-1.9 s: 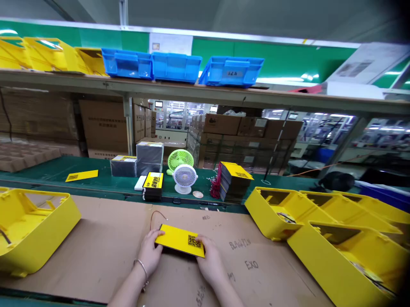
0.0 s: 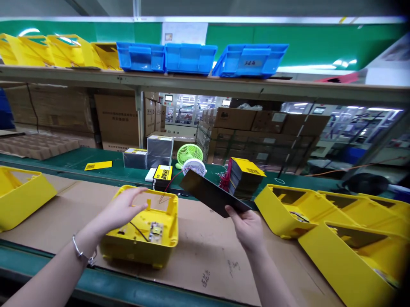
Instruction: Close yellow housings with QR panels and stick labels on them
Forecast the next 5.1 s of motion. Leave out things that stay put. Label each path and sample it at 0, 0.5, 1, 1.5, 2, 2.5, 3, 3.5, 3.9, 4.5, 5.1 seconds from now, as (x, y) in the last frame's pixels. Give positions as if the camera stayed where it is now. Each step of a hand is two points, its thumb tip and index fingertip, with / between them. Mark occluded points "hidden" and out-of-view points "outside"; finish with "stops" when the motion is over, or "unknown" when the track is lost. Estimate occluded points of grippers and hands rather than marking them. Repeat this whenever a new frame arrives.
yellow QR panel with wire: (215, 195) (186, 194) (188, 201) (183, 209) (181, 210) (182, 211) (192, 212) (194, 207) (194, 209) (197, 211) (198, 211)
yellow plastic housing: (141, 229) (171, 239) (171, 239) (199, 248) (200, 249) (198, 249) (203, 256) (192, 225) (195, 227) stops
left hand: (146, 202)/(148, 189) (160, 191)/(161, 187) (166, 197)/(169, 195) (172, 206)/(179, 199) (170, 208)/(179, 197) (167, 205)/(172, 204) (168, 204)/(173, 203) (169, 228)/(178, 211) (183, 195)/(180, 190) (179, 193)/(179, 193) (172, 182)/(168, 173)
right hand: (226, 206)/(226, 200) (205, 197)/(202, 194) (204, 206)/(205, 206) (196, 209)/(184, 194) (185, 208)/(190, 209) (189, 226)/(181, 228) (213, 210)/(212, 210) (215, 230)/(215, 228) (208, 204)/(208, 195) (212, 200)/(209, 196) (214, 195)/(210, 198)

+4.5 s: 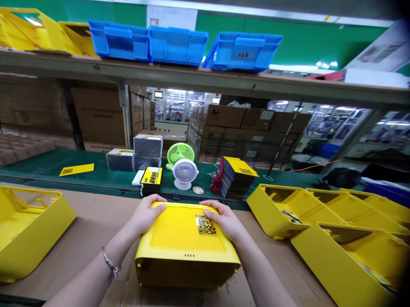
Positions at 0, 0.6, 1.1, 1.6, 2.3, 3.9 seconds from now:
yellow QR panel with wire: (187, 228) (188, 227) (188, 226) (191, 230) (170, 239) (170, 239)
yellow plastic housing: (187, 247) (187, 246) (188, 246) (187, 249) (183, 256) (183, 256)
yellow printed label: (152, 176) (153, 175) (137, 177) (153, 197) (171, 293) (181, 292)
white label backing paper: hidden hidden hidden (151, 198) (169, 298) (220, 297)
left hand: (167, 204)/(167, 203) (159, 188)/(155, 178) (135, 186)/(136, 184) (117, 196)/(115, 187) (178, 274)/(177, 231) (183, 303)/(207, 273)
right hand: (204, 210)/(201, 204) (206, 204)/(202, 206) (201, 211)/(201, 206) (201, 212)/(201, 209) (180, 260)/(177, 256) (197, 264)/(197, 253)

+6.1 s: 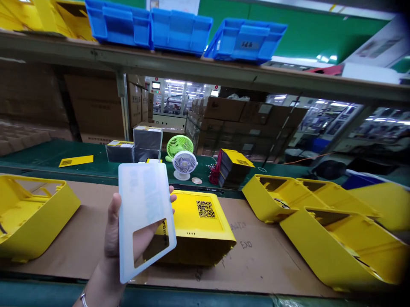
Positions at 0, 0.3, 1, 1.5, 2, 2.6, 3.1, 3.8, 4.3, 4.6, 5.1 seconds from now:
yellow QR panel with wire: (192, 211) (192, 211) hidden hidden hidden hidden hidden hidden (185, 206) (185, 204) (184, 203)
yellow plastic housing: (192, 230) (192, 230) (192, 230) (192, 230) (192, 230) (192, 230) (192, 230) (190, 233) (190, 242) (190, 240) (190, 236)
yellow printed label: (146, 218) (184, 239) (188, 211) (191, 210) (190, 211) (188, 211) (189, 209) (189, 211) hidden hidden hidden
yellow plastic housing: (272, 199) (272, 199) (272, 199) (272, 199) (272, 199) (272, 199) (272, 199) (272, 199) (272, 199) (283, 198) (269, 199)
left hand: (116, 193)/(150, 177) (155, 208)/(182, 196) (183, 237)/(184, 197) (190, 238)/(192, 199) (165, 222)/(166, 191) (195, 228)/(191, 195) (200, 229)/(195, 196) (143, 229)/(148, 212) (156, 230)/(152, 210) (153, 229)/(152, 216) (152, 229)/(151, 216)

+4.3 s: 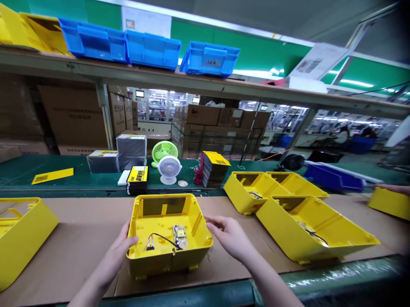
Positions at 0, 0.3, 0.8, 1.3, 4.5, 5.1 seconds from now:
yellow QR panel with wire: (164, 206) (166, 204) (165, 203) (164, 205) (161, 205) (171, 200)
yellow plastic housing: (168, 236) (170, 236) (170, 232) (164, 235) (166, 236) (185, 226)
yellow plastic housing: (251, 192) (252, 189) (240, 191) (223, 200) (317, 211) (317, 211)
left hand: (139, 233)/(136, 215) (136, 232)/(137, 221) (135, 233)/(136, 221) (129, 232)/(130, 221) (131, 224)/(135, 220) (130, 222)/(133, 220)
right hand: (209, 220)/(202, 214) (236, 197)/(242, 188) (224, 194)/(224, 191) (202, 207)/(203, 194) (108, 281)/(104, 255) (160, 259)/(151, 250)

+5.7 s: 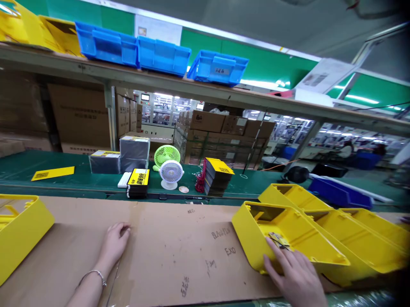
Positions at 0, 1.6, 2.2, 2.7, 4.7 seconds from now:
yellow QR panel with wire: (220, 166) (220, 164) (162, 214) (140, 255) (138, 246)
left hand: (129, 228)/(130, 226) (134, 228)/(134, 221) (142, 227)/(144, 224) (142, 232)/(159, 233) (135, 229)/(146, 226)
right hand: (268, 257)/(269, 238) (212, 179)/(215, 168) (166, 241)/(161, 217) (144, 263)/(139, 248) unknown

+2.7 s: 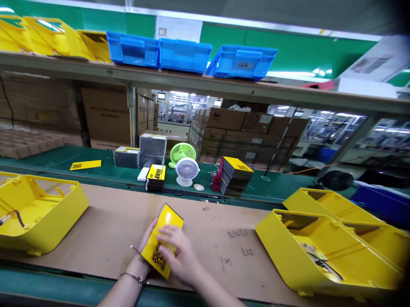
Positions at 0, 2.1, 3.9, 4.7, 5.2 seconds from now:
yellow QR panel with wire: (163, 239) (159, 233) (196, 224) (220, 204) (183, 198)
yellow plastic housing: (38, 213) (38, 213) hidden (153, 237) (186, 252)
left hand: (161, 222)/(176, 225) (154, 219)/(164, 217) unknown

